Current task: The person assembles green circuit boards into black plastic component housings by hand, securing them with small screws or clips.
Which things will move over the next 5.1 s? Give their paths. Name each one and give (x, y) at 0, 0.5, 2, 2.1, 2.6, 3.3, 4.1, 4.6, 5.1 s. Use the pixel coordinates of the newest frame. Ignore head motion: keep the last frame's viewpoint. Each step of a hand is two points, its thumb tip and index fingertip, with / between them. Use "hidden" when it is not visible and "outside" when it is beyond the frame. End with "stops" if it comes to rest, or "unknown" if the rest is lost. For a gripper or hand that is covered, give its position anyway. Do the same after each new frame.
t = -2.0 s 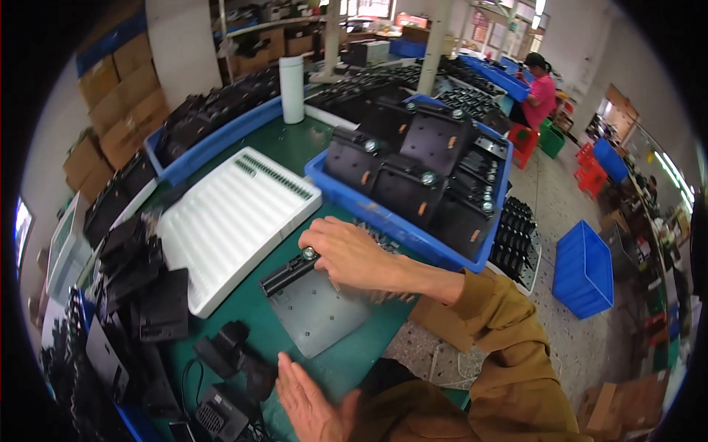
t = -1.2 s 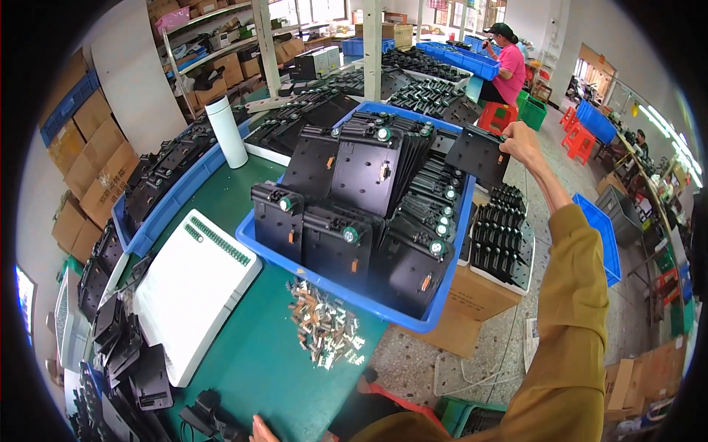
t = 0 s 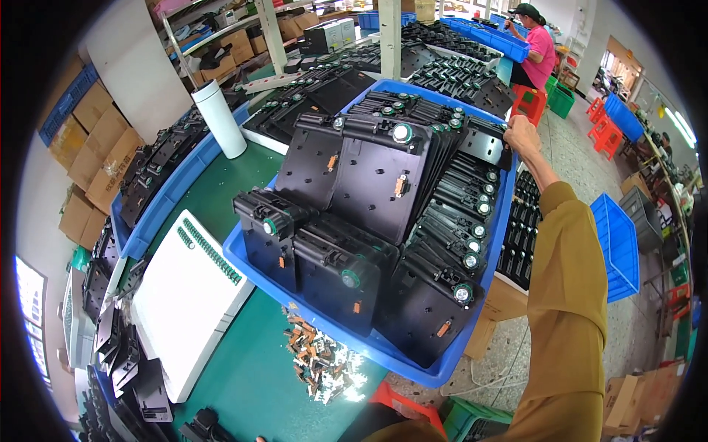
black plastic housing plate: (152, 391) (152, 391) (152, 390) (152, 393) (145, 352) (244, 389) (251, 397) stops
left hand: outside outside/(291, 434) outside/(291, 427) outside/(287, 428) (347, 441)/(301, 424) outside/(291, 434) outside/(304, 434) outside/(309, 437) outside/(303, 439)
right hand: (509, 135)/(509, 130) (522, 100)/(519, 66) (183, 385)/(172, 385) (181, 379)/(168, 382) (162, 314)/(141, 312) (228, 347)/(228, 347) (228, 357)/(224, 351) (214, 221)/(207, 219) (213, 220)/(209, 218)

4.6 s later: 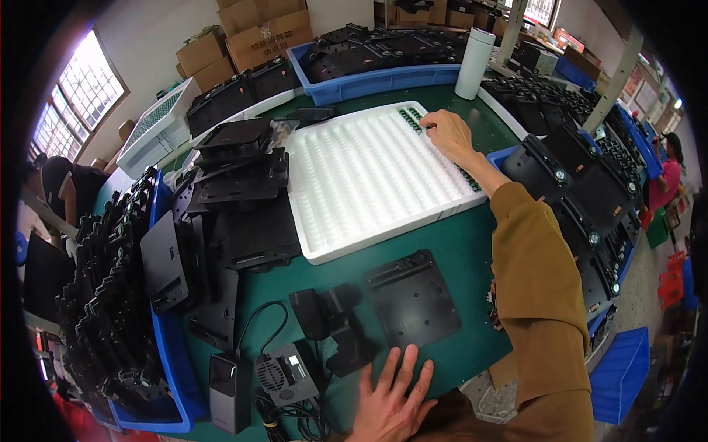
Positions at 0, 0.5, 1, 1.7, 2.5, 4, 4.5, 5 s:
small round green circuit board: hidden (417, 126) (418, 140) (419, 253) stops
right hand: (429, 130)/(421, 124) (422, 129)/(419, 125) (422, 144)/(413, 130) (424, 256)/(420, 243) (436, 254)/(423, 242) (494, 294)/(489, 282) (494, 293)/(492, 286) (494, 295)/(495, 287)

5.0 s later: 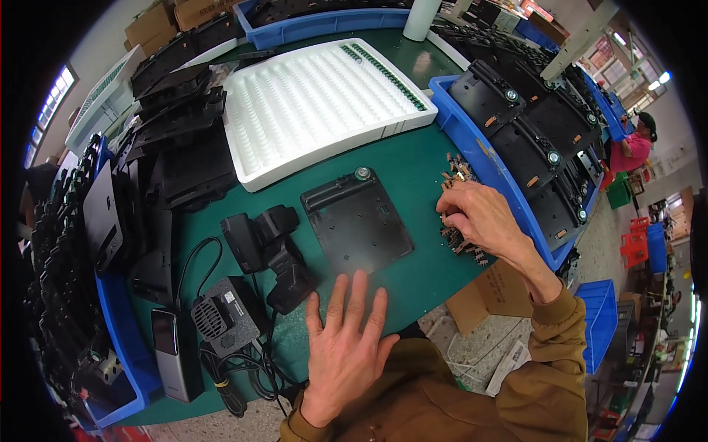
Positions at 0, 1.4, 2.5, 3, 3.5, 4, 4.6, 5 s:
black plastic housing plate: (357, 223) (357, 223) (357, 223) (357, 223) (357, 223) (357, 223) (358, 215) (408, 207)
small round green circuit board: (363, 173) (363, 173) (363, 173) (363, 173) (363, 173) (363, 173) (375, 161) (498, 170)
small copper and metal clip: (441, 213) (385, 204) (389, 206) (387, 208) (386, 208) (385, 208) (390, 198) (429, 198)
right hand: (449, 221)/(449, 213) (393, 212)/(394, 207) (393, 215)/(387, 201) (393, 219)/(386, 203) (395, 214)/(389, 199) (381, 189)/(366, 165) (384, 178)/(365, 159) (431, 174)/(416, 148)

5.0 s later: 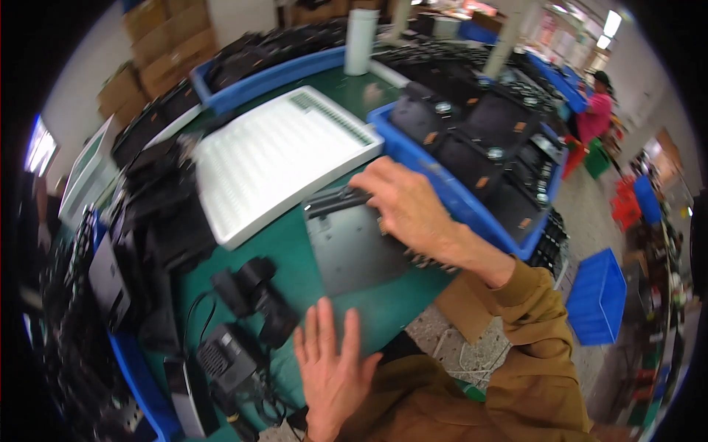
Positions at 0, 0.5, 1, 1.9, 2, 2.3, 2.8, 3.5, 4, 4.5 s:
black plastic housing plate: (356, 240) (558, 198) (573, 158) (551, 141) (554, 141) (553, 135) (553, 135) hidden hidden hidden
small round green circuit board: (437, 183) (555, 172) (584, 160) hidden hidden hidden hidden hidden hidden hidden
small copper and metal clip: (383, 225) (551, 211) (573, 176) hidden hidden hidden hidden hidden hidden hidden
left hand: (375, 358)/(349, 313) (362, 358)/(337, 316) (358, 360)/(330, 320) (356, 365)/(327, 327) (358, 365)/(329, 327) (358, 366)/(329, 327) (375, 359)/(354, 318) (393, 352)/(369, 310) (396, 352)/(371, 314) (397, 349)/(373, 315)
right hand: (381, 203)/(360, 184) (551, 187)/(548, 164) (579, 165)/(582, 154) (555, 152)/(556, 142) (556, 152)/(557, 142) (561, 146)/(563, 137) (570, 119)/(570, 94) (180, 169)/(182, 147) (160, 167)/(166, 146) (159, 159)/(159, 151)

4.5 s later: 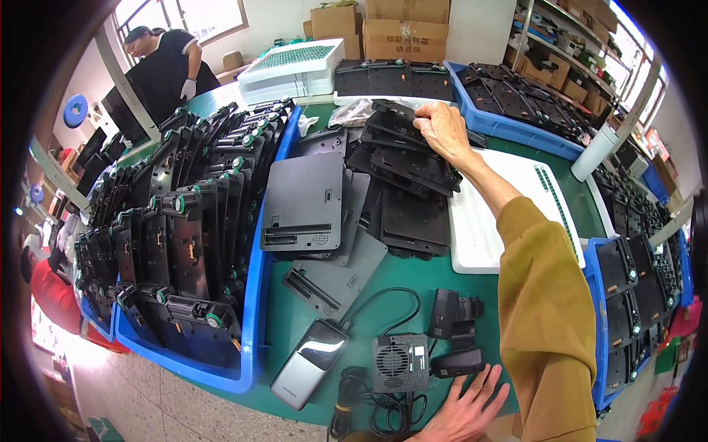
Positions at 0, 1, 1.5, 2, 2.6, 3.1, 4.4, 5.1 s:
black plastic housing plate: (398, 116) (528, 310) (513, 321) stops
small round green circuit board: hidden hidden hidden hidden hidden (538, 181) (540, 287) (528, 284)
left hand: (493, 420)/(503, 388) (485, 416)/(503, 376) (482, 416)/(496, 373) unknown
right hand: (414, 125)/(415, 116) (549, 313)/(537, 307) (529, 332)/(535, 312) (527, 327)/(527, 310) (560, 204)/(553, 195) (541, 189)/(540, 185) (540, 292)/(538, 277) (527, 293)/(529, 281)

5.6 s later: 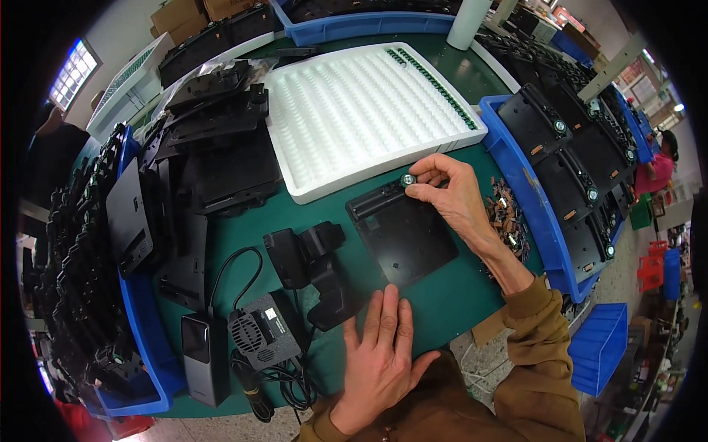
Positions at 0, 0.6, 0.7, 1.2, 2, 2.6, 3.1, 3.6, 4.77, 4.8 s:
small copper and metal clip: hidden hidden hidden hidden hidden hidden (453, 196) (459, 207) (444, 216) (444, 216)
right hand: (410, 190)/(412, 176) (415, 185)/(408, 174) (415, 185)/(408, 174) (412, 189)/(406, 176) (430, 179)/(419, 168) (485, 198)/(483, 185) (459, 200)/(453, 192) (465, 215)/(459, 198) (453, 216)/(448, 208) (453, 217)/(447, 209)

